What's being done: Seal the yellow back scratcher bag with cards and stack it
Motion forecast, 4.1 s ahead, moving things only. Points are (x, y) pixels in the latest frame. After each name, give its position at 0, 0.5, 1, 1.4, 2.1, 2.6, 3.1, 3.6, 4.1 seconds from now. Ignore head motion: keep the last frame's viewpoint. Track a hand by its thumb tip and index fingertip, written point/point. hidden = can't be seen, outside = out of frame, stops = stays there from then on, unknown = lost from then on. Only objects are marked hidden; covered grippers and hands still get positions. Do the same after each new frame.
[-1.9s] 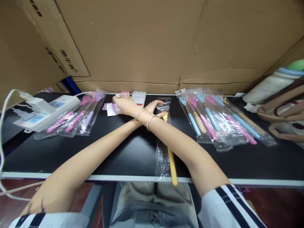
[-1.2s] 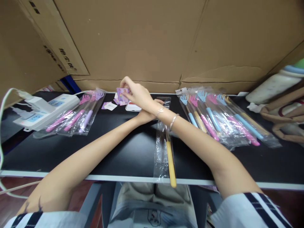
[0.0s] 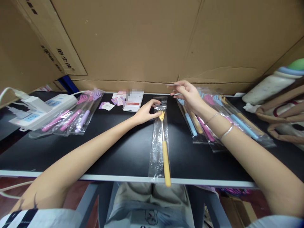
small purple and white card: (171, 85) (161, 97) (163, 96) (163, 97) stops
left hand: (162, 114)/(161, 105) (162, 114)/(162, 105) (161, 114)/(161, 107) (161, 113)/(161, 106) (160, 112)/(158, 102) (160, 112)/(158, 101) (160, 112)/(159, 102) (159, 111)/(158, 100) (158, 111)/(159, 95)
right hand: (174, 85)/(175, 86) (162, 100)/(165, 100) (165, 97)/(167, 98) (165, 99)/(166, 99) (166, 98)/(165, 99) (167, 100)/(165, 100) (166, 101)/(164, 101) (166, 100)/(166, 94) (166, 99)/(164, 95)

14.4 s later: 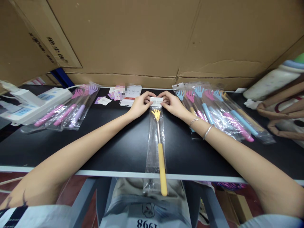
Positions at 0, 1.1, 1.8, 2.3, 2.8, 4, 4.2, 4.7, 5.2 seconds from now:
yellow back scratcher in clear bag: (158, 143) (158, 143) (159, 143) (158, 143) (160, 141) (170, 143) (170, 143) (169, 142) (160, 142)
small purple and white card: (156, 101) (157, 102) (157, 101) (157, 101) (159, 100) (163, 100) (162, 100) (161, 99) (158, 100)
left hand: (151, 103)/(155, 98) (151, 103)/(155, 99) (151, 103)/(156, 99) (151, 102)/(155, 99) (154, 99)/(154, 97) (157, 108)/(164, 107) (158, 109)/(162, 107) (156, 105)/(156, 93) (153, 103)/(154, 101)
right hand: (161, 105)/(159, 99) (162, 105)/(159, 99) (161, 105)/(159, 100) (162, 105)/(158, 100) (160, 103)/(163, 98) (169, 97)/(165, 101) (164, 100)/(164, 100) (161, 100)/(166, 97) (159, 101)/(164, 102)

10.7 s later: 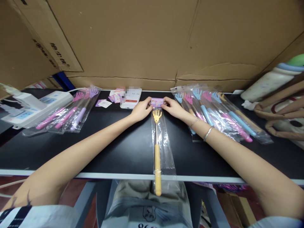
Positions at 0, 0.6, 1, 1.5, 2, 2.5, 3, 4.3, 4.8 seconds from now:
yellow back scratcher in clear bag: (160, 144) (159, 145) (159, 144) (158, 144) (158, 144) (160, 144) (156, 143) (79, 107) (78, 110)
left hand: (152, 106)/(152, 106) (152, 107)/(154, 99) (151, 105)/(153, 97) (158, 112)/(163, 112) (152, 119)/(160, 123) (157, 130)/(162, 136) (156, 129)/(156, 135) (72, 105)/(76, 101) (87, 102)/(82, 97)
right hand: (161, 106)/(163, 105) (161, 106)/(163, 105) (162, 105)/(162, 100) (162, 105)/(162, 99) (162, 106)/(162, 99) (162, 106)/(162, 99) (163, 105)/(166, 98) (165, 102)/(163, 101) (167, 103)/(163, 102)

